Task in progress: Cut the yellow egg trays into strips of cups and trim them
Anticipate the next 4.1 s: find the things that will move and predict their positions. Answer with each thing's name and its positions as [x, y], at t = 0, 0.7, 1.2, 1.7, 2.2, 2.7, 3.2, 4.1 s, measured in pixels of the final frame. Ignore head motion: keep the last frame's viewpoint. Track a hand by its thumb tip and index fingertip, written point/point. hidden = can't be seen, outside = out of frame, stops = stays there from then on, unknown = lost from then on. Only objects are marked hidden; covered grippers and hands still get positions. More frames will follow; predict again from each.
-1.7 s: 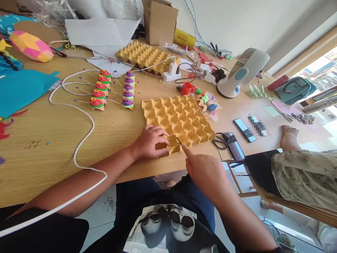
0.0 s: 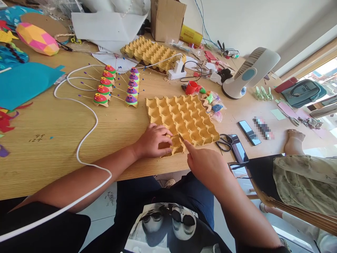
red utility knife: [184, 142] [184, 144] [185, 145] [187, 151] [187, 152] [184, 150] [183, 147] [186, 154]
right hand: [193, 156]/[186, 140] [194, 158]/[187, 141] [194, 160]/[187, 143] [197, 169]/[191, 151] [193, 169]/[189, 151] [189, 167]/[186, 150] [187, 164]/[184, 148] [194, 172]/[189, 155]

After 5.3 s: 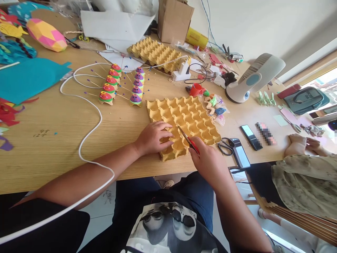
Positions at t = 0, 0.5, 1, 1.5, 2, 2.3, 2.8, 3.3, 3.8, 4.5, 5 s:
red utility knife: [191, 143] [189, 136] [190, 134] [186, 131] [188, 133] [189, 136] stops
right hand: [192, 149]/[190, 141] [197, 140]/[190, 135] [199, 137]/[190, 135] [198, 140]/[191, 139] [196, 140]/[192, 137] [196, 142]/[194, 141] [200, 144]/[193, 139] [200, 147]/[192, 139] [201, 147]/[194, 142] [197, 146]/[194, 143] [197, 146]/[193, 141]

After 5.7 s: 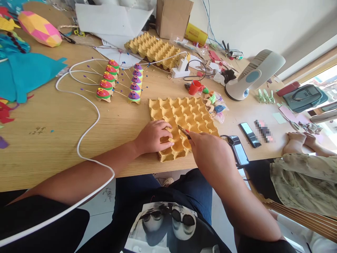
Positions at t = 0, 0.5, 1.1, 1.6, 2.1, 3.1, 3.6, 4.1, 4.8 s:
right hand: [195, 141]/[193, 141] [194, 145]/[191, 139] [196, 149]/[190, 139] [196, 149]/[190, 139] [195, 150]/[189, 138] stops

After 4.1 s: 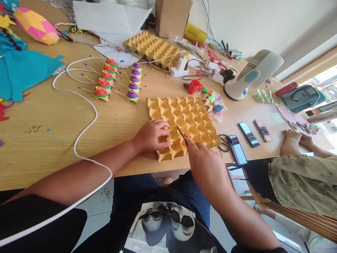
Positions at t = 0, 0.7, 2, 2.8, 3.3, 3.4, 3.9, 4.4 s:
red utility knife: [185, 138] [185, 138] [203, 148] [196, 143] [193, 143] [191, 142] stops
right hand: [196, 153]/[189, 139] [195, 151]/[188, 139] [212, 154]/[207, 147] [204, 152]/[198, 141] [200, 152]/[195, 141] [197, 150]/[193, 139] [194, 147]/[191, 136] [195, 151]/[192, 138]

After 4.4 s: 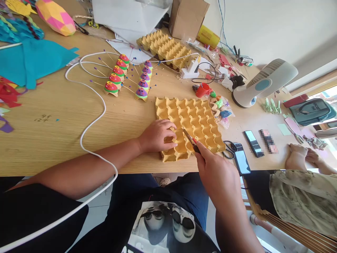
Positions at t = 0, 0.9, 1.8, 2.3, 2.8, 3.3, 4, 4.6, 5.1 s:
red utility knife: [195, 145] [195, 147] [199, 148] [194, 147] [192, 146] [195, 147] [198, 148] [200, 149] [211, 151]
right hand: [200, 156]/[198, 143] [199, 157]/[197, 143] [206, 159]/[202, 144] [201, 158]/[198, 144] [199, 159]/[197, 143] [202, 157]/[198, 144] [203, 157]/[198, 143] [204, 155]/[199, 143] [215, 159]/[213, 147]

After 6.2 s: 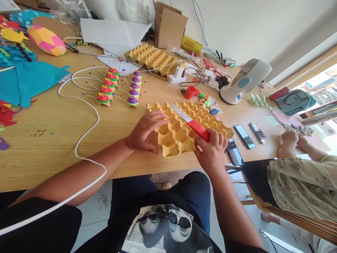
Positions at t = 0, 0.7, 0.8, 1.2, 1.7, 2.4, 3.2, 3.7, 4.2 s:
yellow egg tray: [185, 126] [191, 105] [186, 94] [167, 63] [167, 81] [178, 107] [181, 133] [178, 136] [176, 136]
red utility knife: [195, 125] [321, 116] [316, 121] [211, 146] [200, 138] [202, 151] hidden hidden hidden
left hand: [162, 152]/[170, 124] [156, 124]/[152, 113] [155, 120]/[149, 107] [140, 103]/[136, 87] [132, 98]/[138, 89] [131, 98]/[146, 98] [146, 112]/[157, 115] [145, 115]/[159, 119] [145, 117]/[155, 123]
right hand: [197, 142]/[194, 141] [234, 142]/[243, 126] [239, 147]/[244, 132] [211, 158]/[204, 145] [200, 151]/[196, 141] [238, 124]/[224, 112] [221, 129]/[208, 125] [219, 133]/[204, 127] [214, 136]/[197, 132]

